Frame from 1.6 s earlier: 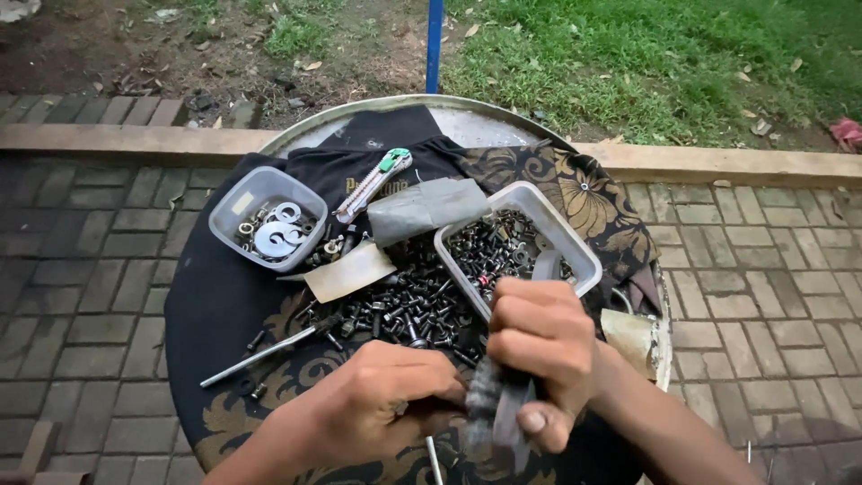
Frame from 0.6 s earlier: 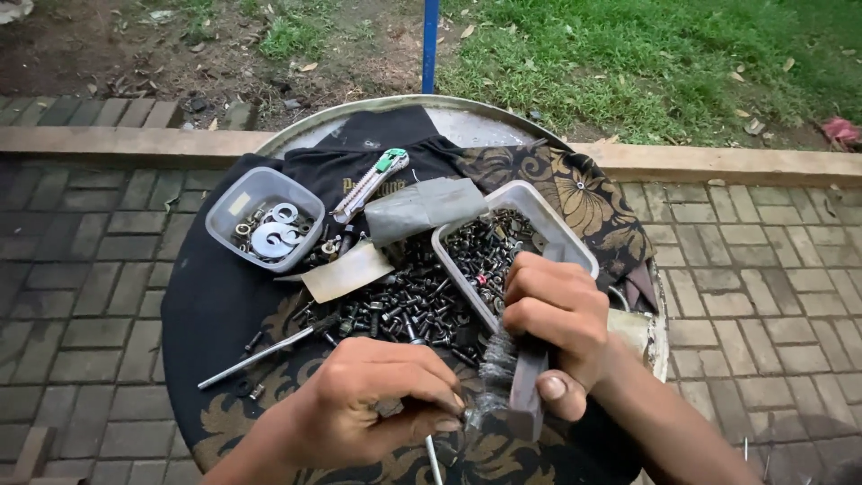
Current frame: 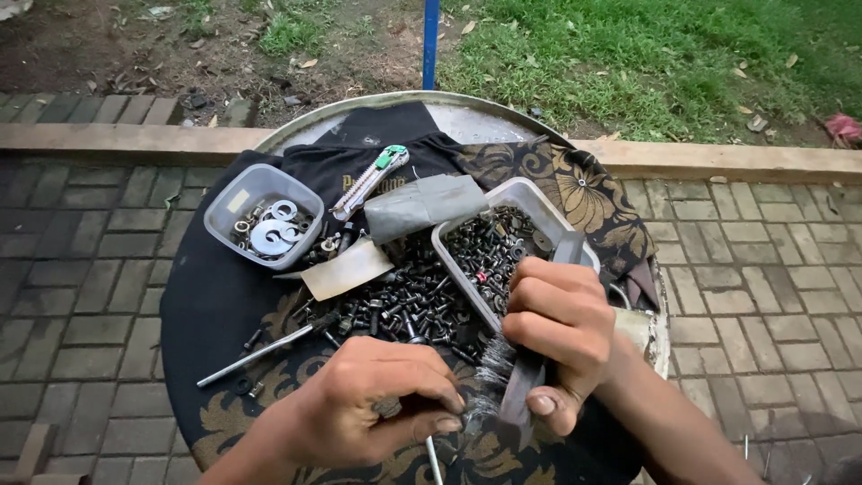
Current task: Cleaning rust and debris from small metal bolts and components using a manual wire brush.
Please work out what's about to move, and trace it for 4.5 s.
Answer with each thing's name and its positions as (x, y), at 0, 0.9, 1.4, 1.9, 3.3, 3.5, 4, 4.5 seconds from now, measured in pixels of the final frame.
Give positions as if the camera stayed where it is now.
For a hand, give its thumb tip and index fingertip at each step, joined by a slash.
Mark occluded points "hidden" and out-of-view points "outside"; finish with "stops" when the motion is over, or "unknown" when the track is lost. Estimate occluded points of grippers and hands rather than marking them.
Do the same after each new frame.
wire brush: (528, 358) (537, 352) (537, 351) (529, 358) (507, 350) (502, 348) (510, 348) (502, 368)
silver hex-head bolt: (465, 412) (464, 408) (465, 393) (465, 395) (457, 362) (451, 359) (458, 346) (461, 346)
left hand: (457, 421)/(457, 406) (460, 417)/(457, 402) (459, 402)/(453, 386) (457, 402)/(455, 389) (456, 379)/(456, 357) (456, 373)/(457, 354) (465, 376)/(466, 362) (465, 364)/(479, 354)
right hand: (539, 397)/(510, 340) (543, 401)/(522, 333) (546, 399)/(524, 334) (550, 396)/(519, 340) (537, 355)/(511, 324) (532, 356)/(507, 326) (541, 359)/(518, 323) (517, 402)/(503, 342)

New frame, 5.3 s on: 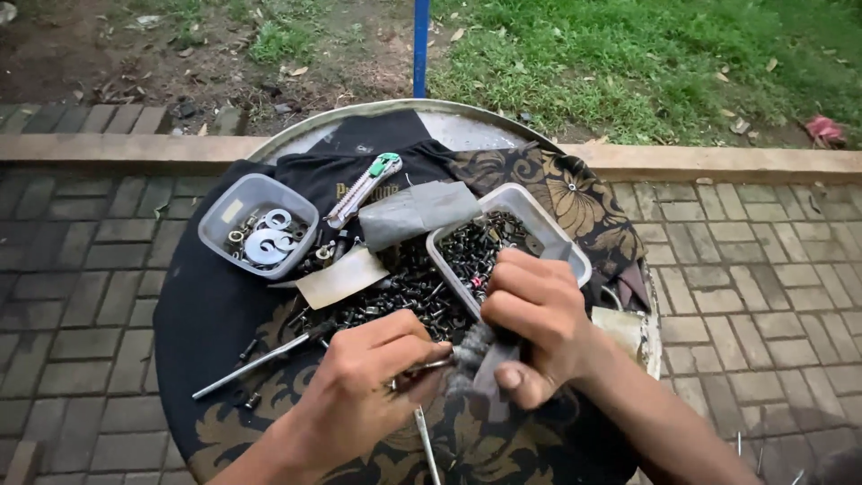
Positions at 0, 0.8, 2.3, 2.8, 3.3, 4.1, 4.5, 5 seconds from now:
wire brush: (501, 350) (502, 352) (492, 344) (500, 352) (506, 343) (528, 330) (521, 334) (473, 393)
silver hex-head bolt: (439, 362) (441, 393) (442, 380) (439, 379) (439, 369) (445, 388) stops
left hand: (452, 363)/(438, 362) (451, 404)/(449, 388) (439, 382)/(421, 384) (448, 396)/(419, 391) (437, 381)/(429, 378) (444, 394)/(449, 383) (453, 396)/(442, 376) (451, 393)/(414, 398)
right hand: (506, 375)/(499, 329) (506, 383)/(514, 342) (514, 340)/(501, 316) (511, 373)/(510, 334) (506, 364)/(512, 322) (560, 333)/(539, 300) (550, 339)/(525, 309) (491, 417)/(475, 371)

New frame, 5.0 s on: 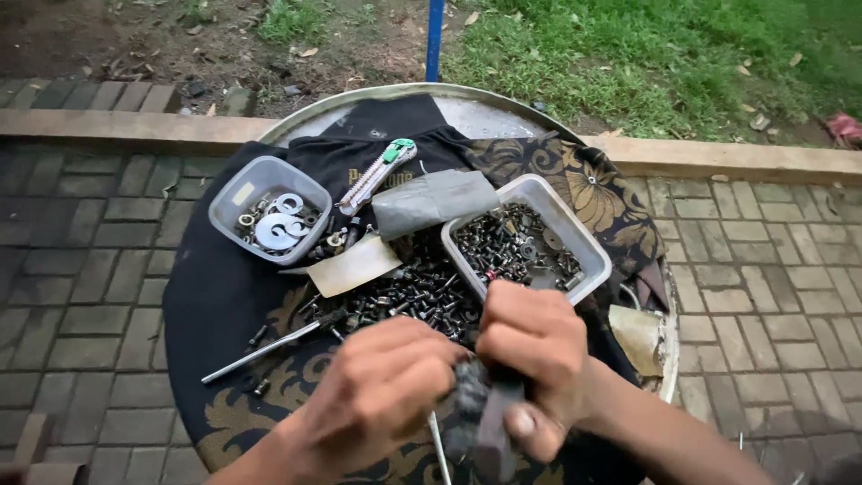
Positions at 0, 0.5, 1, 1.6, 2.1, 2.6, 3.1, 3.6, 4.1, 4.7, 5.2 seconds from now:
wire brush: (496, 393) (512, 389) (516, 387) (516, 384) (532, 362) (540, 357) (530, 367) (543, 368) (543, 351) (549, 371) (540, 340)
silver hex-head bolt: (468, 390) (473, 391) hidden hidden hidden (471, 381) (473, 375) (483, 374) (482, 385) (479, 375) (476, 377)
left hand: (472, 392)/(432, 394) (445, 398)/(430, 419) (469, 389)/(437, 408) (464, 396)/(451, 411) (446, 372)/(444, 372) (468, 392)/(475, 365) (467, 379)/(480, 365) (471, 382)/(479, 368) (472, 394)/(477, 380) (468, 376)/(476, 372) (468, 366)/(471, 376)
right hand: (518, 421)/(496, 370) (537, 442)/(515, 381) (537, 436)/(504, 370) (542, 444)/(512, 378) (556, 384)/(525, 335) (572, 366)/(538, 328) (549, 405)/(523, 346) (574, 416)/(528, 351) (583, 352)/(537, 315) (589, 419)/(530, 353) (567, 367)/(529, 313)

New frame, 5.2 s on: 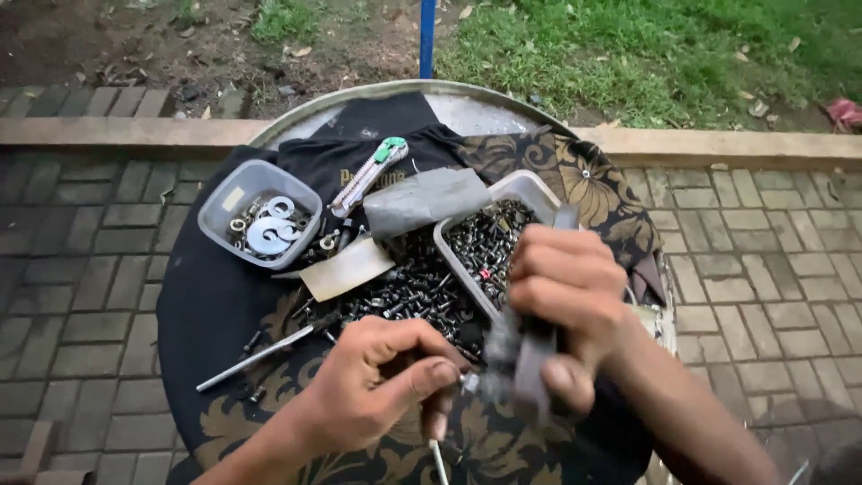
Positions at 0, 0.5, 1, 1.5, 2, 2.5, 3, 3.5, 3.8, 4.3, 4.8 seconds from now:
wire brush: (528, 344) (515, 331) (494, 330) (486, 362) (478, 364) (497, 397) (604, 344) (552, 387) (466, 417) (374, 461) (435, 375)
silver hex-head bolt: (466, 381) (459, 372) hidden hidden hidden hidden hidden hidden hidden hidden (404, 309)
left hand: (457, 370)/(462, 380) (446, 378)/(455, 371) (401, 310)/(410, 309) (406, 336)/(404, 332) (404, 341)/(405, 330) (404, 333)/(411, 321) (405, 330)/(414, 310) (401, 334)/(415, 310) (401, 331)/(411, 316) (407, 330)/(415, 315) (404, 327)/(399, 282)
right hand: (553, 372)/(518, 315) (538, 350)/(515, 297) (480, 361)/(497, 313) (397, 416)/(447, 375) (434, 384)/(454, 384) (492, 428)/(494, 352) (622, 406)/(608, 306) (639, 380)/(543, 334) (485, 462)/(462, 375) (409, 476)/(381, 416) (467, 387)/(452, 342)

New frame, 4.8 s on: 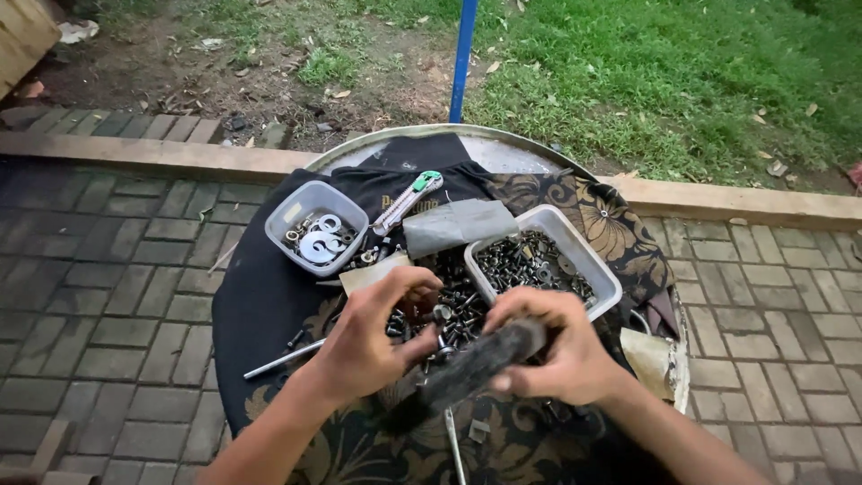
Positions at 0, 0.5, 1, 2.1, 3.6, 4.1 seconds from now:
wire brush: (469, 369) (477, 359) (497, 371) (572, 414) hidden hidden
silver hex-head bolt: (440, 314) (449, 334) (460, 353) (424, 290) (499, 297) (491, 293)
left hand: (438, 331)/(438, 289) (435, 348)/(435, 317) (461, 372)/(438, 351) (414, 308)/(412, 302) (499, 303)/(505, 293) (495, 297)/(501, 287)
right hand: (497, 381)/(484, 341) (500, 366)/(482, 320) (504, 417)/(502, 334) (585, 482)/(607, 384) unknown

